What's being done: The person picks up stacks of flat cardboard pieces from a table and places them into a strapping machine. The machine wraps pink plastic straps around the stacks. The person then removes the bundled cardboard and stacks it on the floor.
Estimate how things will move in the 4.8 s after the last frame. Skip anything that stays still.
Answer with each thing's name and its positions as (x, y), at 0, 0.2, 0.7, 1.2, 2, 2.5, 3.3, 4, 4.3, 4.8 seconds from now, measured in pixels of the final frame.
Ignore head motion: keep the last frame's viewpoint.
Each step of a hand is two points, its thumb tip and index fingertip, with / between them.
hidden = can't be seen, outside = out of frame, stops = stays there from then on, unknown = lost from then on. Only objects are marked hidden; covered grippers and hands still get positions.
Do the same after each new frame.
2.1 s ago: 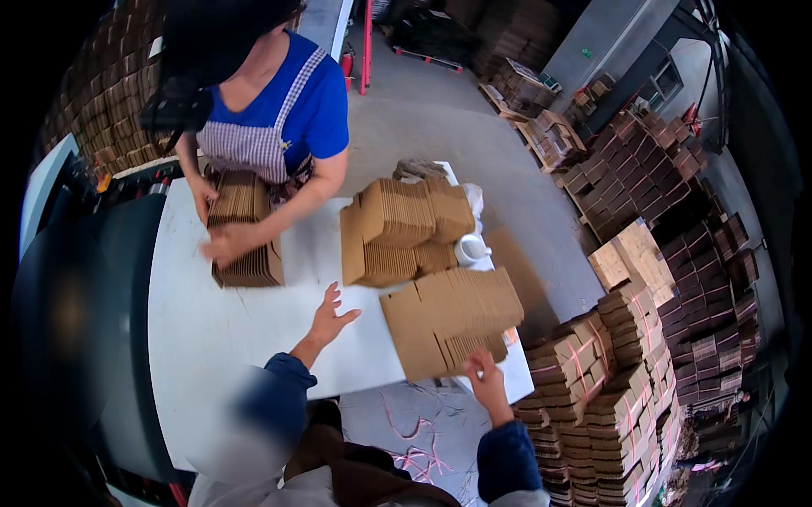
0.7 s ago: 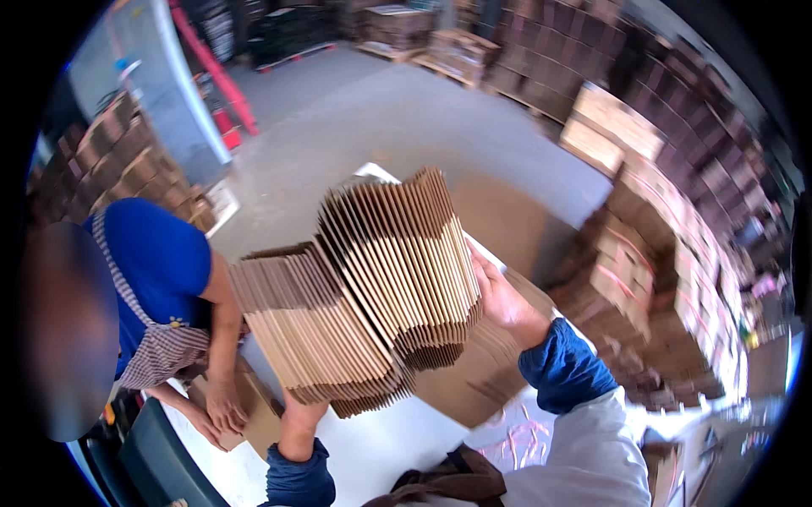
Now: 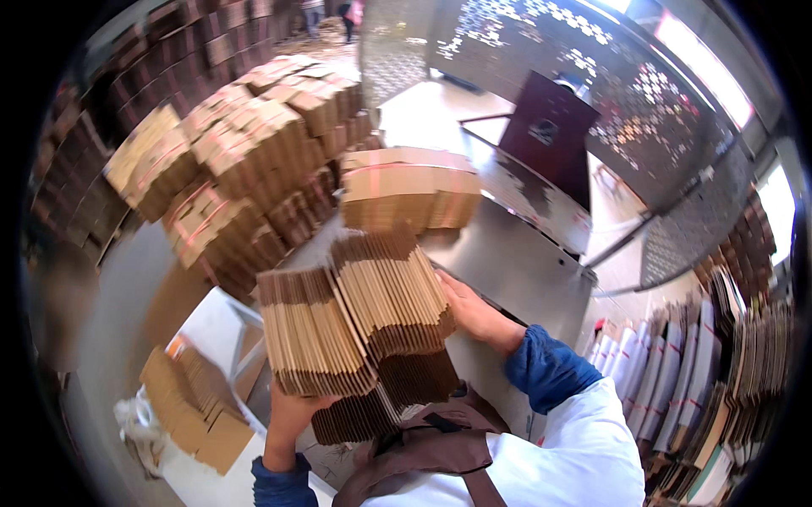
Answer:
stack of flat brown cardboard blanks: (362, 330) (477, 314) (519, 293) (517, 302) (545, 268) (558, 269) (565, 253) stops
left hand: (336, 398)/(309, 365) (440, 339)/(428, 311) (513, 265)/(504, 277) (516, 273)/(505, 273) (523, 278)/(518, 251) (538, 274)/(533, 247) (546, 255)/(540, 233) (546, 258)/(544, 234) stops
right hand: (432, 282)/(415, 278) (535, 279)/(514, 290) (553, 293)/(547, 304) (541, 312)/(538, 314) (573, 287)/(566, 286) (573, 301)/(570, 302) (560, 289)/(571, 292) stops

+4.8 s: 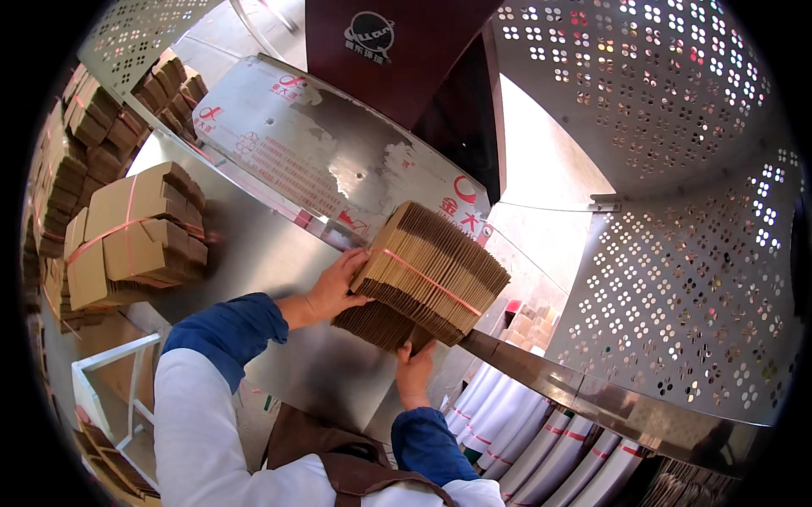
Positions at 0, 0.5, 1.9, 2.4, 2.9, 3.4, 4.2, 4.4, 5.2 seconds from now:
stack of flat brown cardboard blanks: (425, 276) (425, 277) (333, 328) (301, 345) (310, 364) (353, 364) (218, 326) (193, 304) (150, 248)
large cross-strapped cardboard bundle: (134, 237) (134, 237) (134, 237) (134, 237) (134, 237) (134, 237) (121, 246) (117, 244) (83, 256)
left hand: (368, 301)/(367, 253) (367, 301)/(366, 253) (308, 373)/(335, 352) (320, 423)/(341, 390) (324, 423)/(334, 418) (344, 429)/(375, 393) (131, 276)/(119, 233) (123, 266)/(110, 229) (106, 319)/(83, 303)
right hand: (404, 344)/(433, 337) (403, 344)/(431, 336) (310, 379)/(314, 373) (317, 210)/(324, 206) (369, 215)/(378, 208) (407, 300)/(423, 280) (298, 322)/(324, 310) (269, 302)/(287, 297) (187, 195)/(211, 166)

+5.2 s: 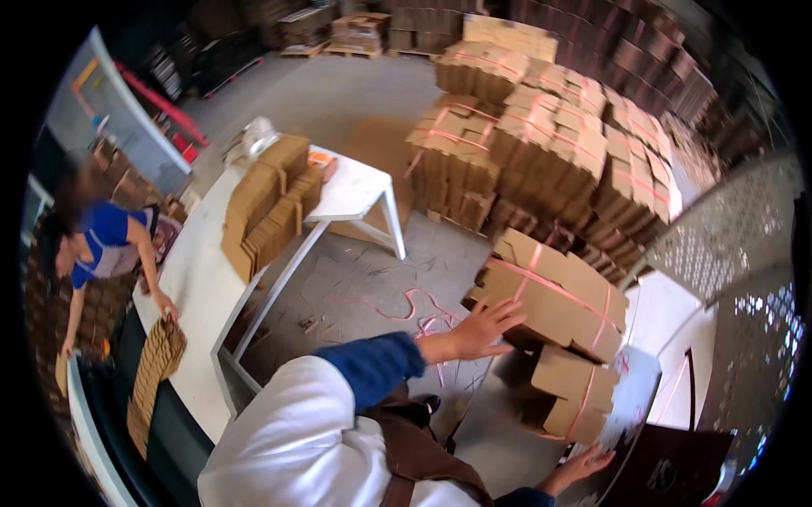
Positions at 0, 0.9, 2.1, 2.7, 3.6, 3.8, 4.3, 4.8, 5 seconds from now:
stack of flat brown cardboard blanks: (269, 205) (262, 216) (410, 411) (447, 500) (456, 497) (452, 492) (498, 506) (495, 506) outside
left hand: (506, 349)/(519, 315) (258, 265)/(230, 252) (332, 408)/(370, 375) (480, 498)/(482, 484) (477, 490)/(479, 480) (472, 486)/(476, 474) (469, 487)/(497, 473) (470, 490)/(513, 477) (480, 501)/(530, 486)
right hand: (599, 443)/(609, 443) (301, 159)/(306, 160) (474, 478)/(488, 452) outside outside outside outside outside outside

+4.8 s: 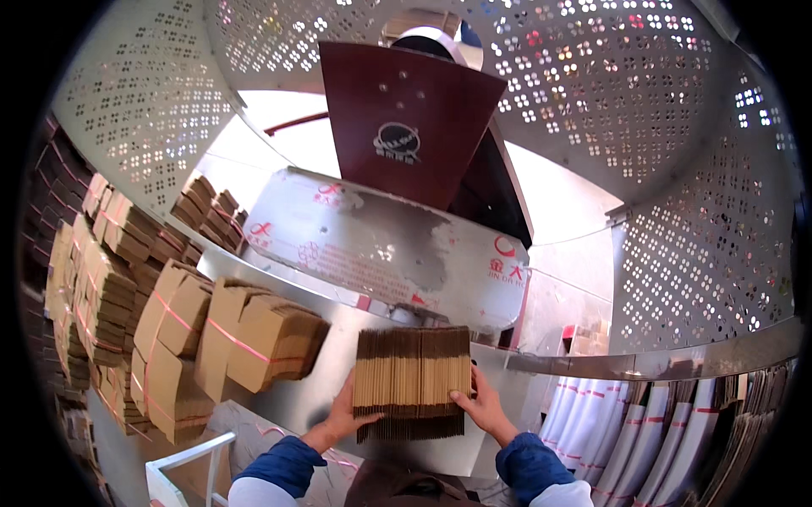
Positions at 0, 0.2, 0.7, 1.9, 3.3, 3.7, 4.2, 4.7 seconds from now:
stack of flat brown cardboard blanks: (411, 380) (412, 381) (436, 401) (488, 405) (446, 410) (430, 403) (434, 381) (481, 372)
left hand: (379, 420)/(360, 371) (375, 423)/(353, 364) (438, 439)/(456, 396) (444, 460)/(451, 436) (460, 453)/(465, 419) (421, 446)/(414, 395) (403, 413)/(391, 368) (444, 395)/(437, 350)
right hand: (452, 395)/(470, 363) (457, 395)/(463, 372) (483, 410)/(471, 407) (397, 283)/(404, 274) (492, 402)/(478, 407) (487, 400)/(478, 402) (478, 401)/(487, 389) (492, 415)/(507, 404)

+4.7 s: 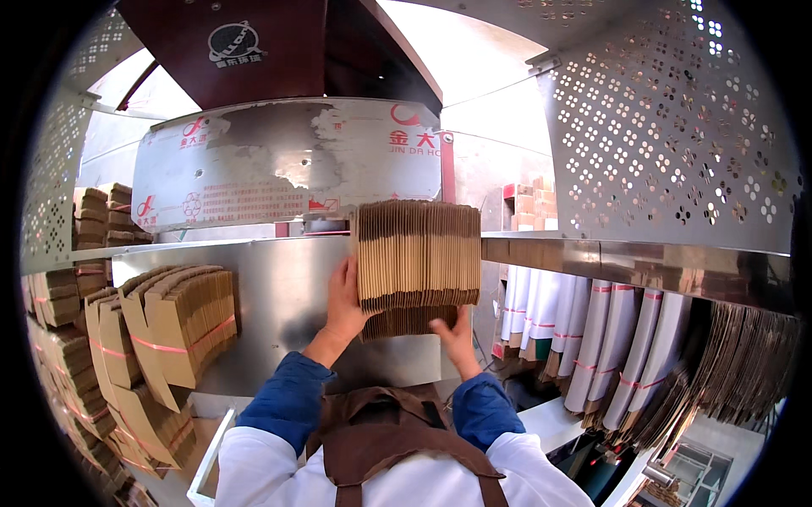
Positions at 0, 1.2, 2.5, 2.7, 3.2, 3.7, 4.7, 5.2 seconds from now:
stack of flat brown cardboard blanks: (415, 266) (419, 214) (414, 219) (415, 221) (417, 218) (421, 217) (407, 291) (406, 286)
left hand: (381, 305)/(355, 257) (383, 268)/(354, 226) (387, 260)/(364, 220) (388, 260)/(365, 219) (387, 261)/(365, 218) (384, 259)/(364, 215) (349, 354)/(367, 320) (160, 317)/(157, 260)
right hand: (442, 312)/(456, 294) (431, 283)/(449, 269) (430, 279)/(452, 257) (429, 278)/(453, 257) (428, 281)/(452, 258) (428, 281)/(452, 259) (371, 317)/(371, 307) (209, 419)/(208, 394)

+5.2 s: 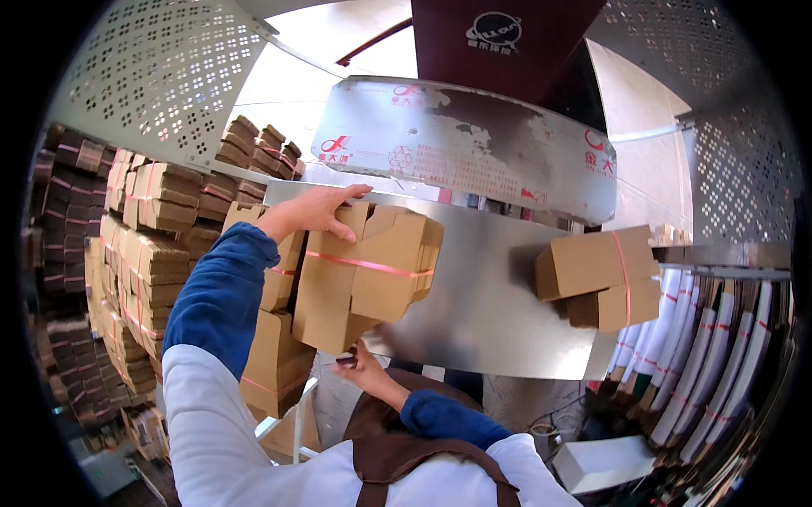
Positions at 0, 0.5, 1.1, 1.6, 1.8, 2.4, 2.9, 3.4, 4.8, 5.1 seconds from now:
stack of flat brown cardboard blanks: (365, 273) (419, 282) (491, 315) (511, 322) (509, 324) (506, 332) (505, 324) (482, 249) (520, 209) (522, 207)
stack of flat brown cardboard blanks: (599, 279) (599, 279) (599, 279) (599, 279) (599, 279) (591, 284) (587, 286) (571, 223) (607, 203) (605, 206)
left hand: (351, 241)/(365, 187) (395, 254)/(394, 227) (451, 320)/(440, 307) (465, 326)/(458, 318) (469, 327)/(461, 318) (468, 332)/(453, 329) (461, 328)/(454, 327) (439, 242)/(434, 242) (480, 199)/(469, 201) (473, 201)/(466, 203)
right hand: (338, 370)/(344, 345) (472, 358)/(469, 336) (554, 342)/(563, 329) (573, 350)/(576, 341) (601, 338)/(617, 325) (626, 297)/(639, 286) (630, 309)/(632, 304) (615, 264)/(615, 264) (584, 271)/(583, 238) (583, 270)/(583, 235)

